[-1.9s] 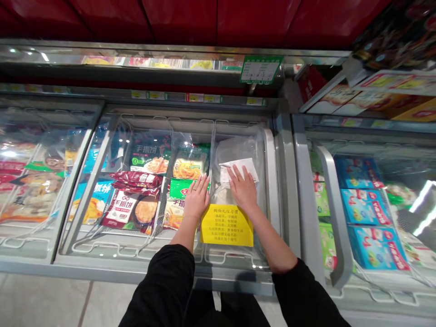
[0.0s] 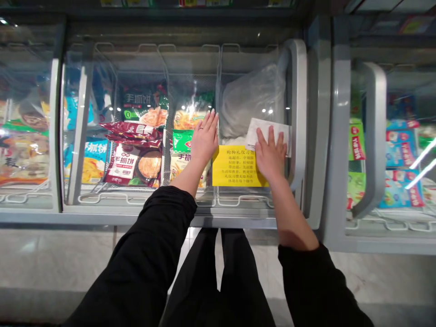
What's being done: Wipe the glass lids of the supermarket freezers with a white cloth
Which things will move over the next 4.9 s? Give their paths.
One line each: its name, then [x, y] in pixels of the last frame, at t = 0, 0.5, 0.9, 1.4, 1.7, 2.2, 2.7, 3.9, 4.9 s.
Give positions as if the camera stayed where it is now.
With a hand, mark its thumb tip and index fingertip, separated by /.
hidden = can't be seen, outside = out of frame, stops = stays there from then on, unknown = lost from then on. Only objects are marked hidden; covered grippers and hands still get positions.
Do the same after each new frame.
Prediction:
white cloth: [268, 136] [267, 154] [237, 175] [241, 179] [258, 164] [263, 175] [263, 185] [242, 170] [242, 171]
left hand: [214, 132]/[221, 115] [214, 134]/[221, 115] [214, 134]/[222, 115] [217, 132]/[222, 114] [217, 132]/[222, 115] [220, 132]/[223, 115] [219, 131]/[223, 114] [210, 175]/[212, 157] [209, 175]/[213, 157]
right hand: [256, 145]/[258, 129] [256, 160]/[256, 145] [230, 188]/[222, 174] [229, 192]/[224, 176] [243, 174]/[242, 157] [250, 185]/[248, 169] [251, 194]/[250, 178] [230, 175]/[226, 158] [228, 174]/[227, 157]

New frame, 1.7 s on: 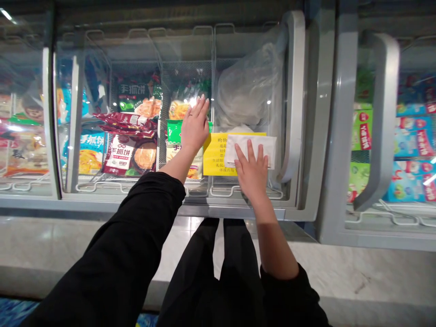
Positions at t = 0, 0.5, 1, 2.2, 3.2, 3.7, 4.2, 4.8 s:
white cloth: [251, 151] [256, 163] [257, 174] [235, 158] [234, 159] [241, 163] [248, 175] [225, 197]
left hand: [209, 118]/[213, 99] [211, 119]/[214, 100] [210, 117]/[214, 99] [201, 163]/[203, 144] stops
right hand: [236, 162]/[235, 144] [243, 174]/[241, 157] [244, 183]/[243, 166] [222, 163]/[218, 145] [220, 163]/[219, 144] [226, 167]/[228, 147] [235, 178]/[237, 159] [218, 205]/[213, 186]

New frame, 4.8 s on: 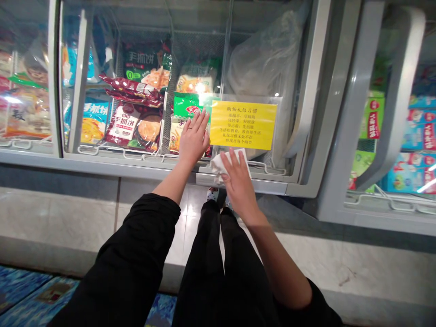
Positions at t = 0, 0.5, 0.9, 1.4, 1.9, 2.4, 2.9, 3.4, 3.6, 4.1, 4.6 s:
white cloth: [230, 164] [253, 173] [251, 175] [258, 179] [262, 179] [285, 182] [312, 150] [320, 140] [314, 157] [325, 132] [329, 108]
left hand: [206, 133]/[211, 114] [206, 133]/[211, 113] [206, 132]/[211, 114] [206, 132]/[210, 117] [236, 171]/[241, 154] [236, 172]/[244, 155] [256, 173]/[269, 158] [275, 159]/[282, 143] [274, 159]/[283, 142] [273, 160]/[284, 140] [274, 120]/[282, 102]
right hand: [221, 172]/[218, 153] [236, 176]/[239, 160] [237, 181]/[238, 165] [243, 188]/[243, 172] [246, 188]/[248, 173] [268, 191]/[271, 175] [295, 161]/[297, 142] [301, 148]/[307, 131] [299, 164]/[306, 145] [311, 142]/[318, 120] [317, 115]/[323, 97]

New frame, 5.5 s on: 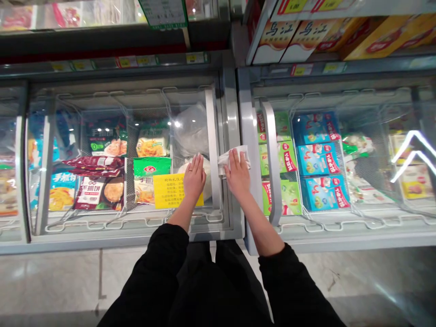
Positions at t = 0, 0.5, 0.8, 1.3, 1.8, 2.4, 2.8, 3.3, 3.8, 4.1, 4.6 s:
white cloth: [234, 161] [233, 158] [231, 131] [230, 117] [230, 104] [230, 106] [229, 116] [225, 105] [227, 118] [227, 124] [229, 147]
left hand: [202, 170]/[204, 156] [201, 170]/[203, 157] [201, 164]/[204, 149] [204, 134]/[206, 121] [204, 134]/[206, 121] [201, 134]/[205, 122] [199, 121]/[203, 107] [199, 121]/[201, 107] [199, 120]/[201, 108] [201, 129]/[204, 116] [203, 160]/[208, 145]
right hand: [226, 166]/[230, 151] [229, 164]/[225, 150] [228, 138]/[228, 122] [227, 122]/[226, 106] [226, 109]/[224, 91] [227, 111]/[225, 93] [225, 125]/[218, 111] [216, 112]/[210, 105] [217, 125]/[212, 117] [218, 133]/[211, 124] [222, 154]/[213, 144]

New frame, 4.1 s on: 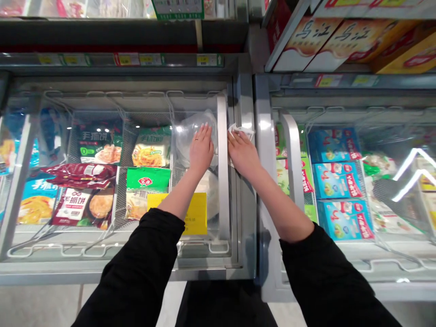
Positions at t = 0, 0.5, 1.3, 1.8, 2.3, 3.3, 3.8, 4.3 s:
white cloth: [241, 137] [242, 164] [243, 192] [244, 208] [242, 230] [214, 249] [222, 241] [222, 221]
left hand: [209, 141]/[214, 126] [210, 178]/[217, 160] [208, 189]/[216, 171] [206, 191]/[215, 173] [208, 217]/[212, 199] [201, 232]/[212, 218] [199, 234]/[207, 218] [202, 205]/[210, 186]
right hand: [230, 147]/[221, 135] [233, 172]/[223, 160] [234, 201]/[224, 188] [236, 217]/[223, 203] [238, 240]/[226, 222] [198, 266]/[200, 244] [215, 249]/[223, 234] [223, 230]/[226, 214]

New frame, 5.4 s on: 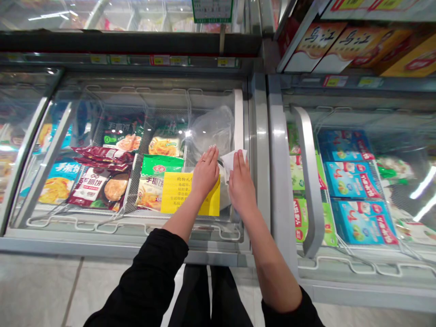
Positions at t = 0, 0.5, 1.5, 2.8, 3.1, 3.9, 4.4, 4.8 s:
white cloth: [233, 163] [232, 150] [233, 108] [233, 197] [232, 192] [231, 225] [193, 223] [194, 227]
left hand: [215, 165]/[220, 148] [213, 166]/[217, 145] [213, 168]/[216, 150] [214, 165]/[218, 147] [214, 165]/[218, 148] [185, 242]/[192, 220] [177, 233]/[177, 214] [186, 231]/[181, 230]
right hand: [231, 171]/[236, 148] [234, 157]/[236, 136] [235, 115]/[234, 96] [236, 208]/[234, 184] [235, 202]/[235, 180] [212, 242]/[218, 218] [195, 239]/[188, 218] [200, 222]/[210, 204]

